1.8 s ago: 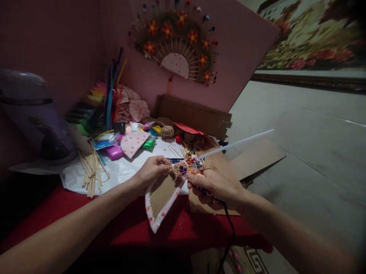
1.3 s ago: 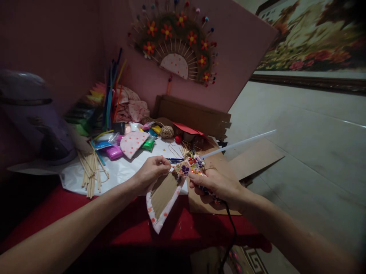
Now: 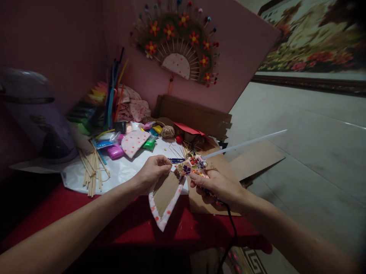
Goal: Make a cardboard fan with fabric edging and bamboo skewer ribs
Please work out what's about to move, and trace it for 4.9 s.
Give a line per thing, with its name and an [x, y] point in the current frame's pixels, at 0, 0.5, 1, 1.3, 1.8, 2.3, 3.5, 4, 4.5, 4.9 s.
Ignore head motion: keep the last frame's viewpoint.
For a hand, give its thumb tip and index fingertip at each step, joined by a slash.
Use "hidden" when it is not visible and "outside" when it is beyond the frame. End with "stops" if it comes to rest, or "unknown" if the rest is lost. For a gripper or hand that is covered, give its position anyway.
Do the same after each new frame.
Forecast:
cardboard semicircle with pink dotted fabric edging: [166, 196] [165, 196] [166, 196] [165, 197] [165, 197] [166, 196] [171, 179] [174, 183] stops
floral hot glue gun with glue stick: [194, 167] [194, 167] [194, 167] [194, 168] [196, 168] [224, 163] [218, 176] stops
left hand: [175, 169]/[171, 167] [176, 169]/[172, 168] [176, 169]/[172, 168] [175, 169]/[172, 168] [175, 169]/[171, 168] [175, 169]/[171, 167] [170, 154]/[166, 161] [173, 159]/[170, 165] [176, 164]/[171, 166] [175, 163]/[173, 166]
right hand: [190, 172]/[194, 185] [189, 173]/[194, 187] [188, 173]/[195, 186] [189, 173]/[195, 187] [191, 172]/[194, 186] [217, 169]/[217, 172] [176, 160]/[177, 164] [180, 162]/[176, 166] [179, 163]/[177, 170] [181, 162]/[178, 167]

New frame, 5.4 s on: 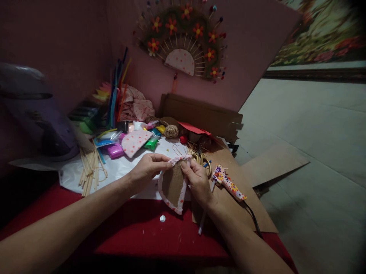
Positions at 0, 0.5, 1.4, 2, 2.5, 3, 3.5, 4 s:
cardboard semicircle with pink dotted fabric edging: [173, 185] [173, 185] [171, 188] [173, 186] [172, 188] [169, 194] [173, 186] [179, 184]
left hand: [175, 165]/[174, 166] [176, 167]/[173, 166] [177, 162]/[171, 170] [165, 150]/[166, 155] [168, 153]/[165, 155] [177, 166]/[170, 170] [165, 149]/[164, 160] [177, 163]/[171, 174]
right hand: [182, 163]/[179, 167] [181, 163]/[178, 168] [179, 166]/[176, 172] [181, 164]/[179, 171] [180, 165]/[178, 171] [174, 169]/[174, 178] [184, 162]/[179, 168] [189, 159]/[185, 167]

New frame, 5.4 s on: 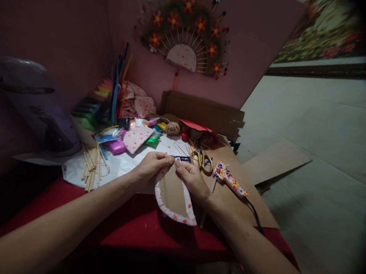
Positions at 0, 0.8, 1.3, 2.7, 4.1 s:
cardboard semicircle with pink dotted fabric edging: [174, 194] [180, 174] [182, 153] [178, 157] [183, 166]
floral hot glue gun with glue stick: [227, 177] [227, 177] [227, 177] [219, 170] [227, 169]
left hand: [179, 160]/[174, 164] [180, 161]/[178, 164] [180, 165]/[179, 161] [179, 162]/[174, 165] [183, 170]/[181, 171]
right hand: [175, 162]/[176, 174] [193, 153]/[187, 159] [193, 154]/[189, 160] [220, 179]/[214, 174] [215, 175]/[216, 185]

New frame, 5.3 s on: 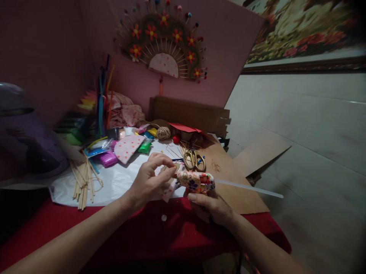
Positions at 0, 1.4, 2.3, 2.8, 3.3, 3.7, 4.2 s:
floral hot glue gun with glue stick: [196, 182] [203, 184] [204, 185] [204, 185] [207, 181] [207, 181] [213, 174]
left hand: [174, 168]/[175, 172] [147, 144]/[149, 155] [131, 143]/[131, 141] [139, 147]/[135, 145] unknown
right hand: [190, 194]/[197, 205] [196, 196]/[203, 208] [197, 198]/[203, 211] [197, 198]/[202, 209] [200, 195]/[208, 211] [199, 193]/[207, 208] [205, 184]/[198, 187]

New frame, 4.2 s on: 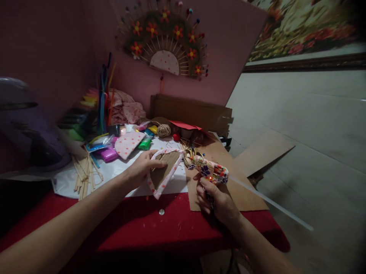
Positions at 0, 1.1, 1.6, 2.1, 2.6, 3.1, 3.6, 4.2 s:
cardboard semicircle with pink dotted fabric edging: [165, 170] [170, 177] [170, 177] [170, 177] [170, 177] [170, 178] [169, 177] [159, 162]
floral hot glue gun with glue stick: [210, 170] [207, 170] [208, 170] [208, 172] [208, 171] [207, 171] [206, 171] [193, 187]
left hand: [169, 166]/[170, 158] [173, 170]/[175, 162] [173, 170]/[174, 162] [174, 170]/[175, 162] [173, 171]/[176, 162] [174, 172]/[175, 164] [172, 172]/[176, 163] [164, 157]/[164, 149]
right hand: [202, 180]/[195, 182] [199, 175]/[194, 181] [200, 177]/[194, 182] [198, 177]/[196, 190] [198, 176]/[196, 189] [198, 177]/[195, 188] [198, 176]/[194, 183] [188, 197]/[192, 218]

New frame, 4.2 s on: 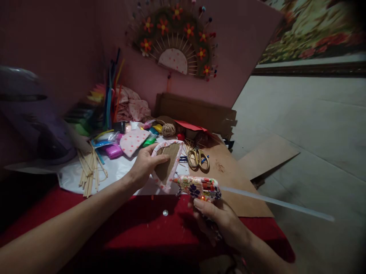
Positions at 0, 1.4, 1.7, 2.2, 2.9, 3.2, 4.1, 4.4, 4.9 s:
floral hot glue gun with glue stick: [200, 189] [190, 192] [189, 192] [189, 192] [189, 192] [190, 196] [215, 177] [219, 174] [223, 175]
right hand: [195, 199]/[197, 221] [187, 205]/[200, 229] [186, 205]/[198, 225] [187, 207]/[198, 224] [186, 206]/[197, 224] [185, 209]/[195, 230] unknown

